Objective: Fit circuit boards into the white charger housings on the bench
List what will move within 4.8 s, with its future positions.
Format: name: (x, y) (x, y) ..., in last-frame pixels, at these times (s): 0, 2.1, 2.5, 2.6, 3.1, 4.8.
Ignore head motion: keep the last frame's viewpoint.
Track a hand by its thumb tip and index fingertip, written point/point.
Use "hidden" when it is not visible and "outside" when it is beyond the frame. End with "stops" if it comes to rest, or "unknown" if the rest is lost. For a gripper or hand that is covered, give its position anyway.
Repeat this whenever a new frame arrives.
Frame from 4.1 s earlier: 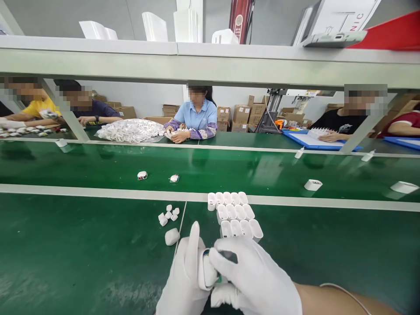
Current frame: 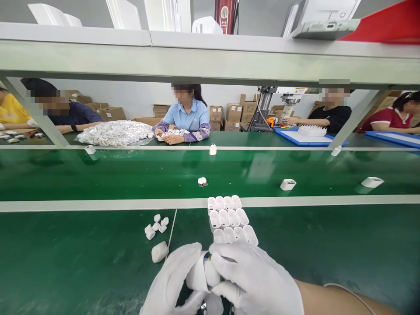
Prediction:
white charger housing: (198, 273) hidden outside (219, 314) (228, 286) (393, 196)
circuit board with white pad: (211, 270) hidden outside (216, 314) (223, 284) hidden
white charger housing: (219, 236) (219, 236) (219, 236) (219, 236) (219, 236) (191, 285)
circuit board with white pad: (202, 182) (202, 182) (202, 182) (202, 182) (202, 182) (224, 247)
right hand: (219, 279)/(224, 282) (223, 303)/(207, 296) (221, 294)/(226, 301) (221, 301)/(220, 291) (221, 278)/(229, 273) (223, 267)/(220, 251)

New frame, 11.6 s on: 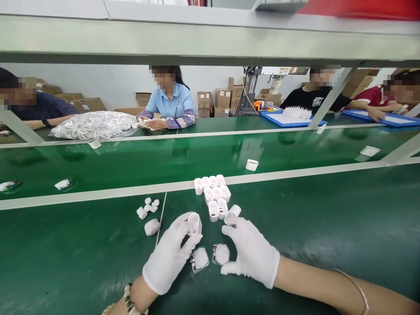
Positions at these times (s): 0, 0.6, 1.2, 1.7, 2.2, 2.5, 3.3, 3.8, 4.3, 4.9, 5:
white charger housing: (194, 225) (194, 240) (193, 257) (198, 255) (201, 253) (200, 252) (204, 285) (202, 259) (238, 163) (250, 163) (250, 163)
circuit board with white pad: (221, 254) (221, 256) (214, 245) (214, 254) (212, 257) (208, 256) (208, 291) (203, 263) hidden hidden hidden
white charger housing: (198, 186) (198, 186) (198, 186) (198, 186) (198, 186) (198, 186) (198, 186) (198, 186) (198, 186) (181, 217) (184, 223)
white charger housing: (233, 214) (242, 218) stops
left hand: (197, 232)/(195, 236) (197, 247)/(196, 225) (193, 251)/(206, 256) (197, 258)/(207, 263) (198, 262)/(210, 261) (197, 259)/(212, 257) (220, 270)/(225, 261) (220, 259)/(220, 255) (199, 198)/(198, 188) (185, 227)/(189, 221) (184, 231)/(187, 217)
right hand: (224, 283)/(226, 241) (229, 260)/(228, 260) (220, 263)/(209, 234) (216, 274)/(222, 272) (210, 274)/(225, 273) (212, 272)/(215, 272) (207, 282)/(210, 279) (200, 264)/(197, 252) (232, 164)/(236, 167) (245, 235)/(240, 238) (226, 254)/(220, 242)

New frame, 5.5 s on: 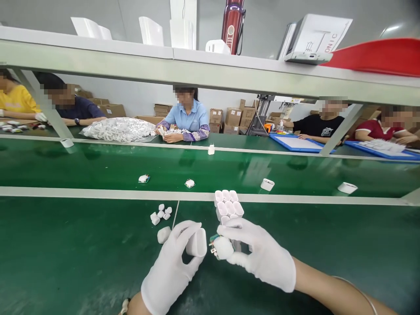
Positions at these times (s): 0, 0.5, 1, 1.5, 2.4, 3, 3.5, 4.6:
white charger housing: (196, 242) (201, 252) (202, 257) (201, 257) (209, 296) (209, 310) (209, 262) (323, 183)
circuit board with white pad: (222, 248) (215, 251) (215, 257) (209, 254) (217, 290) (216, 304) (221, 256) hidden
white charger housing: (226, 220) (226, 220) (226, 220) (226, 220) (226, 220) (226, 220) (226, 220) (213, 240)
circuit board with white pad: (190, 183) (190, 183) (190, 183) (190, 183) (190, 183) (190, 183) (190, 183) (258, 175)
left hand: (195, 249)/(200, 228) (203, 257)/(206, 237) (199, 259)/(205, 240) (204, 260)/(205, 240) (223, 291)/(222, 276) (226, 314)/(229, 309) unknown
right hand: (227, 259)/(216, 241) (221, 264)/(215, 250) (220, 266)/(225, 268) (214, 286)/(207, 245) (214, 269)/(228, 279) (219, 291)/(231, 290) (218, 265)/(219, 253) (251, 182)/(249, 174)

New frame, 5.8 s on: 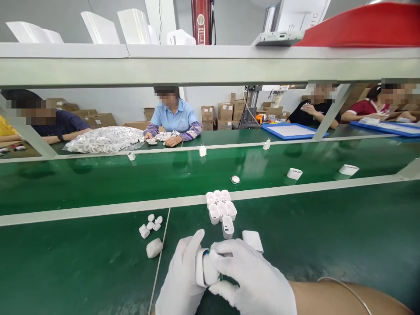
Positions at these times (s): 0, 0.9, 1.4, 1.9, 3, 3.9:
white charger housing: (202, 268) (214, 286) (219, 246) hidden (281, 174) (281, 174)
circuit board with white pad: (211, 267) (215, 284) (224, 243) hidden hidden hidden
white charger housing: (253, 241) (253, 241) (253, 241) (253, 241) (205, 258) (201, 288)
circuit board with white pad: (235, 179) (235, 179) (235, 179) hidden (273, 160) (216, 281)
left hand: (196, 258)/(201, 233) (228, 307)/(204, 230) (213, 243)/(206, 215) (230, 248)/(241, 235) (204, 269)/(203, 238) (192, 271)/(208, 279)
right hand: (213, 285)/(214, 285) (210, 282)/(213, 287) (215, 251)/(215, 247) unknown

